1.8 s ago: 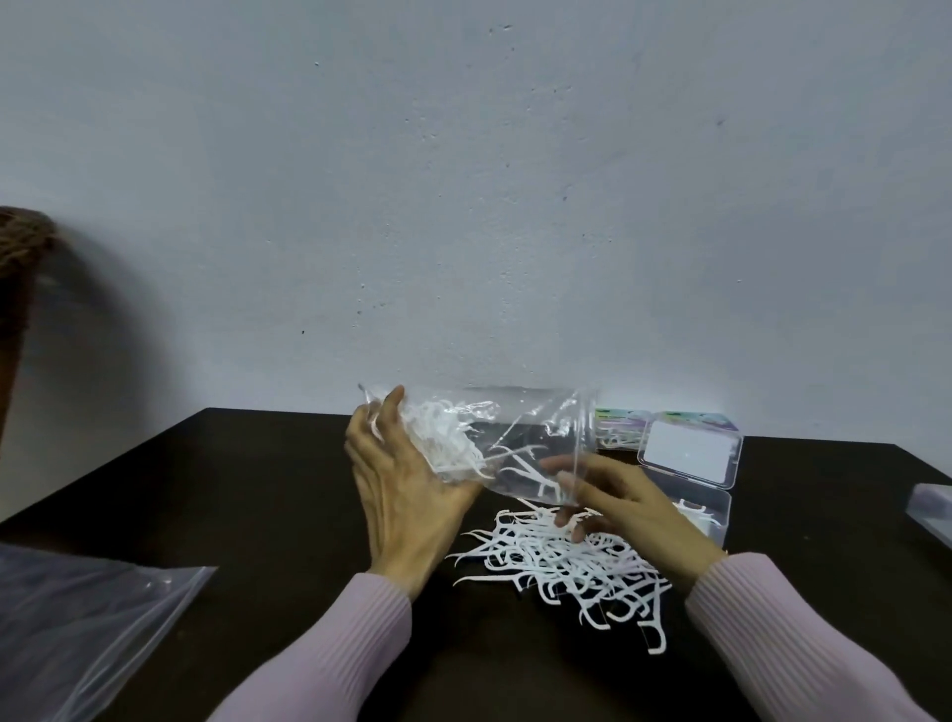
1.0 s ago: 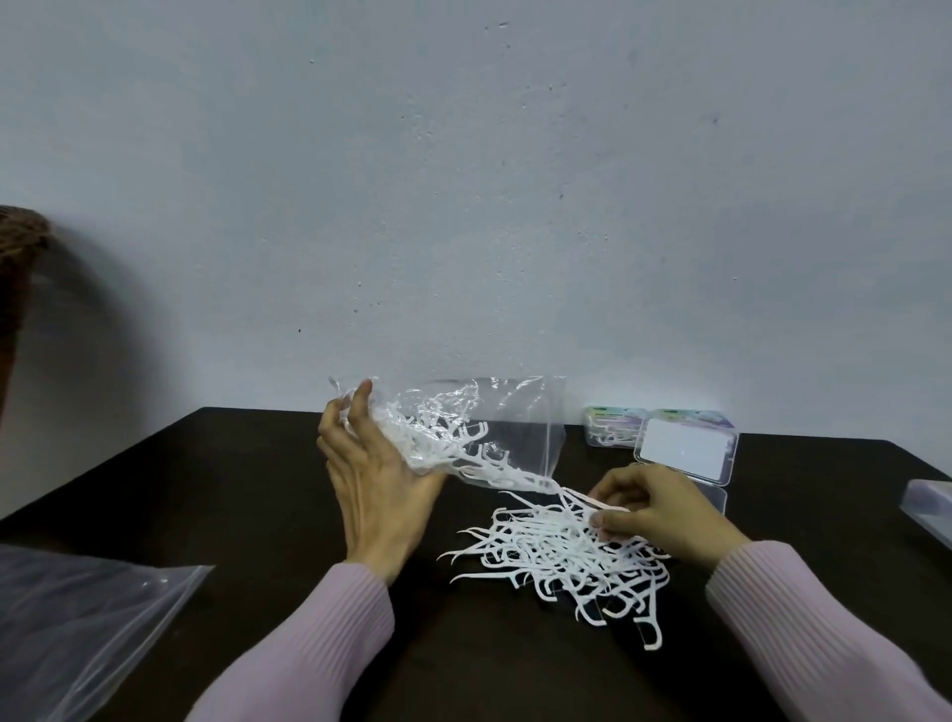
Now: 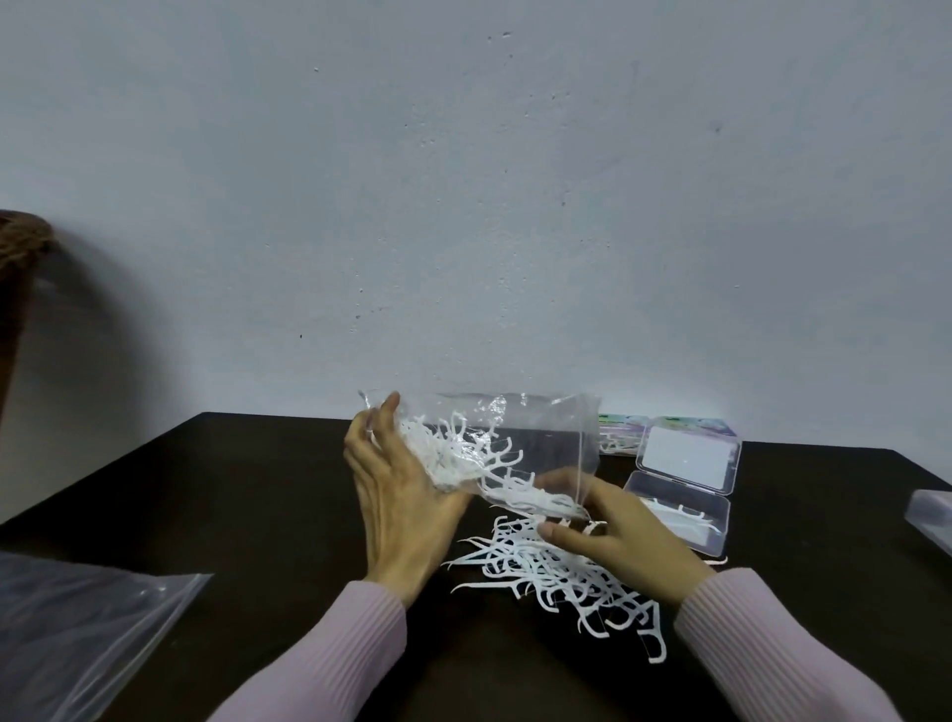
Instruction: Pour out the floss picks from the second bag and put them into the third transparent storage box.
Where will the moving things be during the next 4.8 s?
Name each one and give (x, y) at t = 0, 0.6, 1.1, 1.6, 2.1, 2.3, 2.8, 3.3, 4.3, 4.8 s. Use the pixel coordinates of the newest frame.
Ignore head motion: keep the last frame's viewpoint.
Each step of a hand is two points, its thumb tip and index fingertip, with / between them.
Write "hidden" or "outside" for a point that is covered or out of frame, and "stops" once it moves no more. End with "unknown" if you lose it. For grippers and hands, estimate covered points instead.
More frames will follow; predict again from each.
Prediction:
clear zip bag: (488, 445) (473, 440) (431, 419) (500, 452) (526, 473) (533, 479) (499, 454) (423, 425) (534, 466) (532, 473)
heap of white floss picks: (464, 462) (454, 457) (398, 437) (467, 468) (496, 480) (507, 482) (496, 474) (402, 444) (502, 471) (499, 478)
left hand: (489, 476)/(399, 390) (480, 475)/(391, 386) (434, 457)/(341, 393) (514, 501)/(405, 385) (507, 499)/(440, 382) (498, 503)/(448, 385) (492, 487)/(403, 382) (408, 462)/(326, 391) (463, 490)/(469, 392) (489, 499)/(439, 391)
right hand: (530, 517)/(529, 491) (549, 505)/(549, 497) (574, 519)/(571, 519) (563, 477)/(547, 461) (532, 521)/(535, 460) (523, 530)/(525, 487) (567, 497)/(569, 495) (584, 521)/(573, 489) (563, 507)/(573, 467) (538, 530)/(545, 497)

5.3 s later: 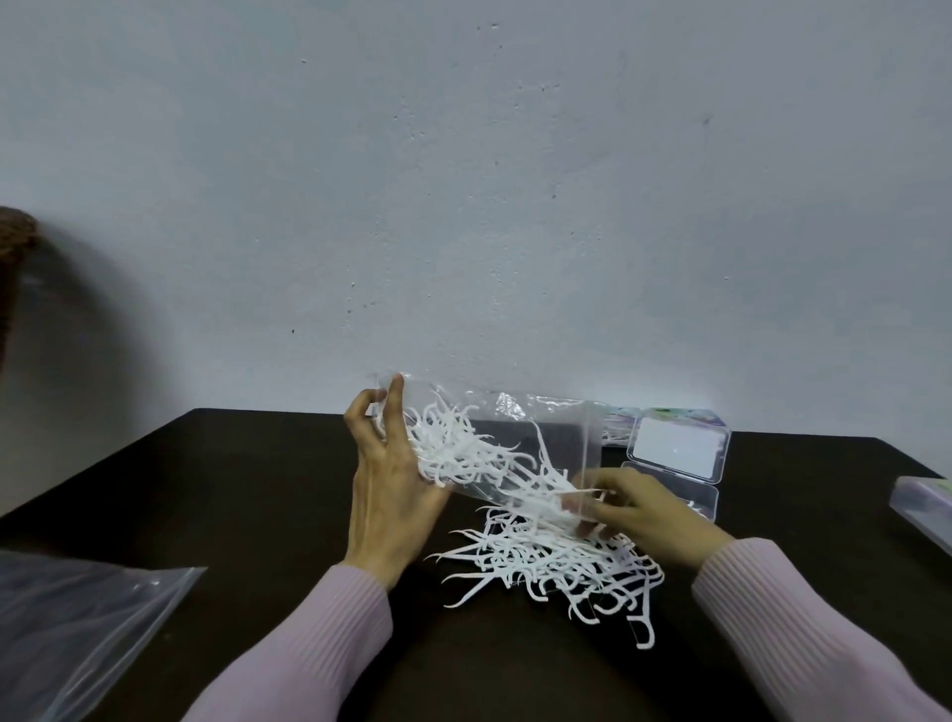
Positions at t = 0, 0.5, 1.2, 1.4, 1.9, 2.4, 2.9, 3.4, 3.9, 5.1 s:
clear zip bag: (491, 444) (441, 425) (446, 415) (470, 423) (505, 445) (529, 455) (538, 466) (540, 465) (514, 452) (458, 428)
heap of white floss picks: (469, 454) (413, 433) (409, 436) (436, 444) (470, 458) (493, 460) (501, 470) (515, 477) (524, 481) (526, 489)
left hand: (462, 468)/(398, 373) (423, 452)/(348, 375) (434, 453)/(351, 389) (460, 463)/(377, 390) (417, 479)/(410, 369) (465, 472)/(428, 366) (507, 472)/(455, 358) (484, 476)/(453, 364) (460, 480)/(416, 368) (436, 448)/(359, 358)
right hand: (558, 496)/(553, 500) (592, 489)/(588, 489) (582, 506)/(564, 476) (580, 459)/(574, 455) (589, 487)/(561, 478) (542, 520)/(535, 485) (530, 516)/(535, 502) (549, 494)/(558, 520) (573, 477)/(552, 492) (565, 501)/(563, 485)

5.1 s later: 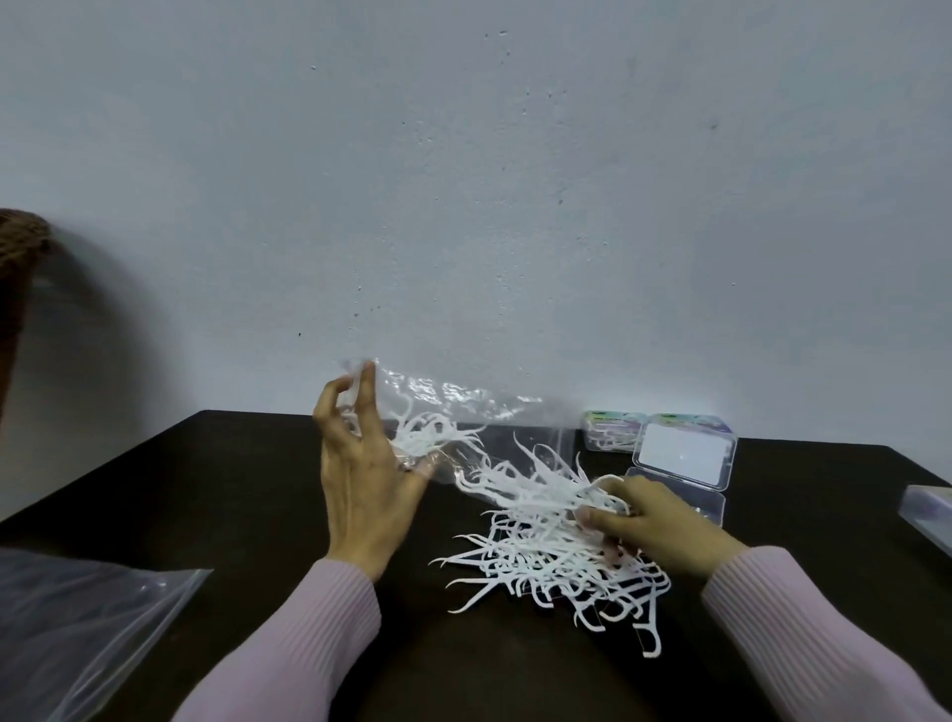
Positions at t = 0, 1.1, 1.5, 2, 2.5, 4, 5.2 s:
clear zip bag: (464, 432) (474, 428) (500, 452) (503, 454) (456, 428) (519, 421) (503, 412)
heap of white floss picks: (533, 494) (552, 545) (550, 542) (551, 542) (558, 538) (560, 549) (551, 536)
left hand: (442, 452)/(367, 361) (476, 438)/(372, 370) (492, 456)/(407, 362) (492, 455)/(404, 365) (448, 439)/(359, 361) (424, 452)/(437, 336) (426, 407)/(418, 392)
right hand: (571, 506)/(569, 490) (580, 451)/(556, 458) (542, 534)/(551, 515) (543, 531)/(555, 523) (575, 494)/(582, 501) (567, 490)/(560, 448) (556, 504)/(543, 435)

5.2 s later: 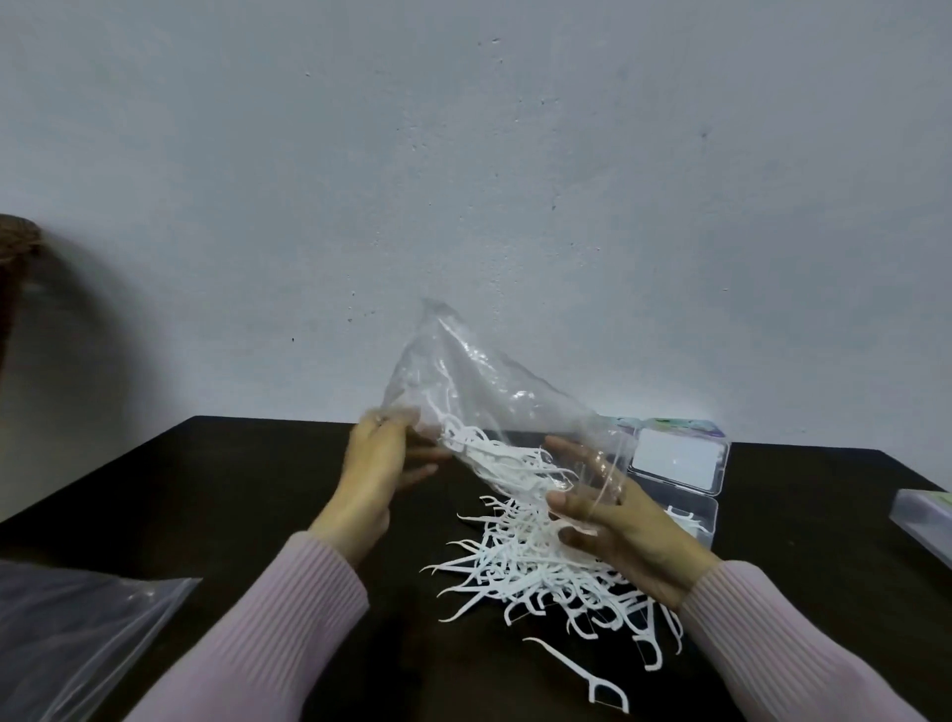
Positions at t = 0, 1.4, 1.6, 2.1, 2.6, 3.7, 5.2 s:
clear zip bag: (495, 418) (441, 389) (433, 386) (465, 390) (485, 408) (112, 555) (54, 636)
left hand: (419, 413)/(410, 398) (400, 386)/(388, 365) (392, 387)/(376, 369) (421, 403)/(414, 391) (402, 404)/(363, 387) outside/(25, 519) (113, 569)/(133, 503)
right hand: (548, 511)/(535, 441) (541, 524)/(533, 492) (537, 505)/(535, 480) (529, 477)/(539, 461) (569, 462)/(597, 391) (197, 569)/(234, 472) (120, 602)/(162, 534)

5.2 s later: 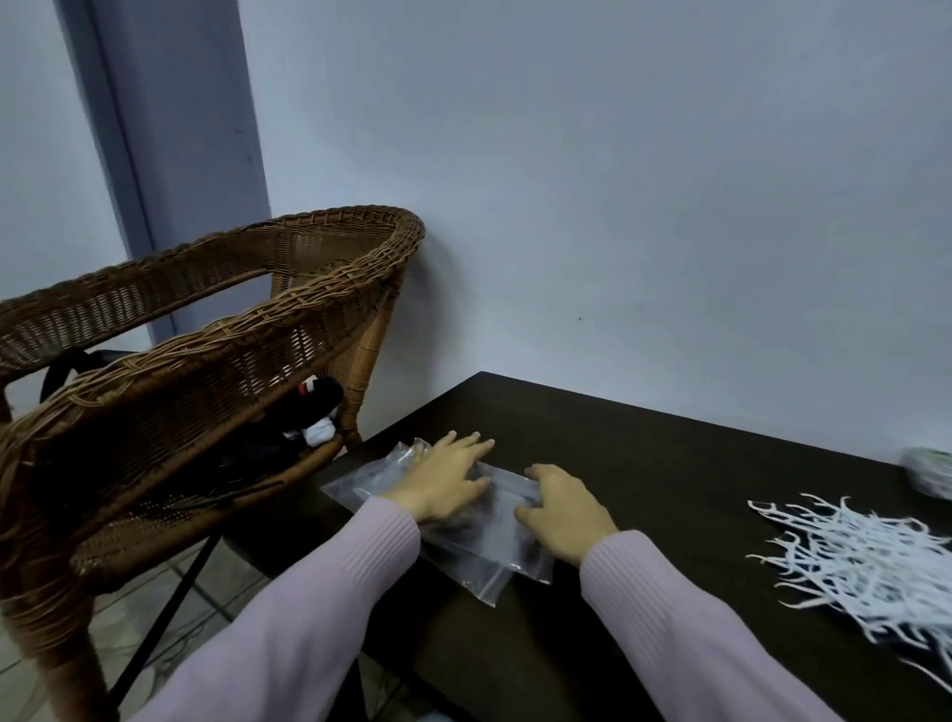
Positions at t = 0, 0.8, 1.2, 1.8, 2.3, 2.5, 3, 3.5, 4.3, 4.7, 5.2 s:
clear zip bag: (473, 511) (688, 516) stops
heap of white floss picks: (875, 566) (933, 603) (914, 597) (884, 567) (887, 567) (896, 571) (946, 578) outside stops
small tangle of white floss picks: hidden hidden hidden hidden hidden hidden (813, 493) (891, 466) outside outside outside
left hand: (490, 476)/(494, 432) outside outside outside/(933, 506) (833, 563)/(837, 526) (826, 542)/(838, 524) (816, 492)/(827, 479) (868, 486)/(870, 471) outside outside outside
right hand: (511, 502)/(521, 461) outside outside outside/(946, 539) (921, 580)/(909, 542) (932, 578)/(924, 553) outside outside outside outside outside

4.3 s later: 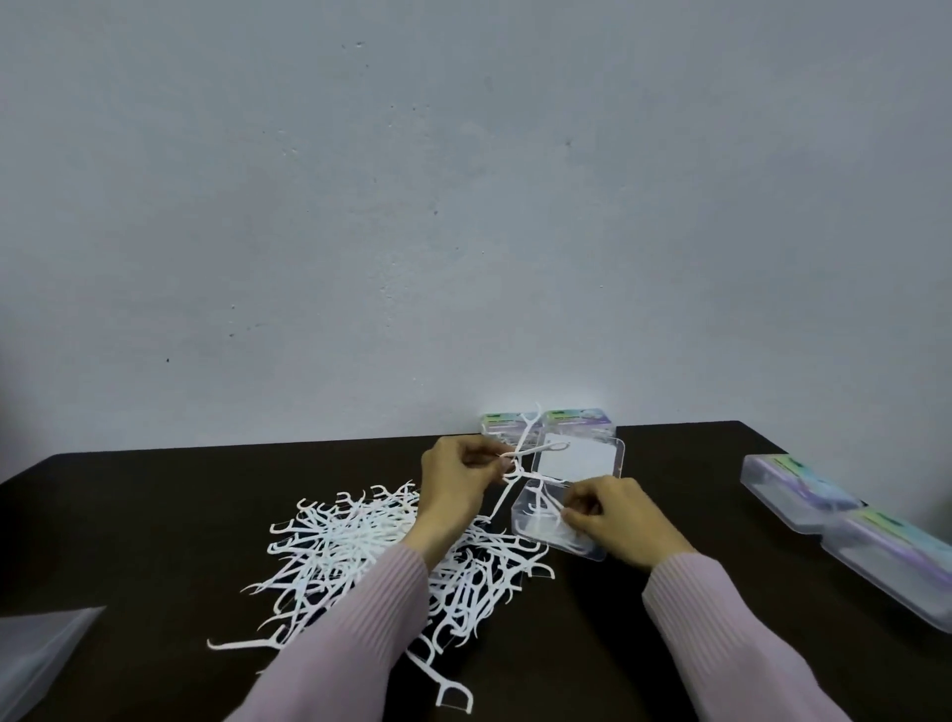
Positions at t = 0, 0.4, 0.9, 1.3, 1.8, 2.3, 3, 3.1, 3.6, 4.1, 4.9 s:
small tangle of white floss picks: (519, 459) (537, 457) (514, 455) (520, 448) (555, 453) (560, 505) (556, 501) (561, 502) (564, 526) hidden hidden
small bunch of white floss picks: (553, 509) (567, 531) (567, 531) (567, 531) (567, 531) (567, 531) hidden hidden hidden hidden hidden
left hand: (511, 461)/(515, 451) (524, 464)/(528, 452) (505, 453)/(506, 442) (507, 447)/(507, 436) (540, 458)/(545, 450) (531, 481)/(551, 459) (541, 511)/(548, 478) (546, 508)/(551, 478) (560, 498)/(562, 486) (462, 527)/(479, 513) (371, 577)/(384, 539)
right hand: (559, 501)/(552, 496) (567, 480)/(563, 445) (521, 501)/(541, 504) (563, 478)/(561, 474) (582, 480)/(586, 434) (580, 494)/(572, 490) (572, 494)/(570, 497) (578, 491)/(578, 496) (578, 504)/(571, 506) (498, 565)/(471, 516) (465, 567)/(466, 538)

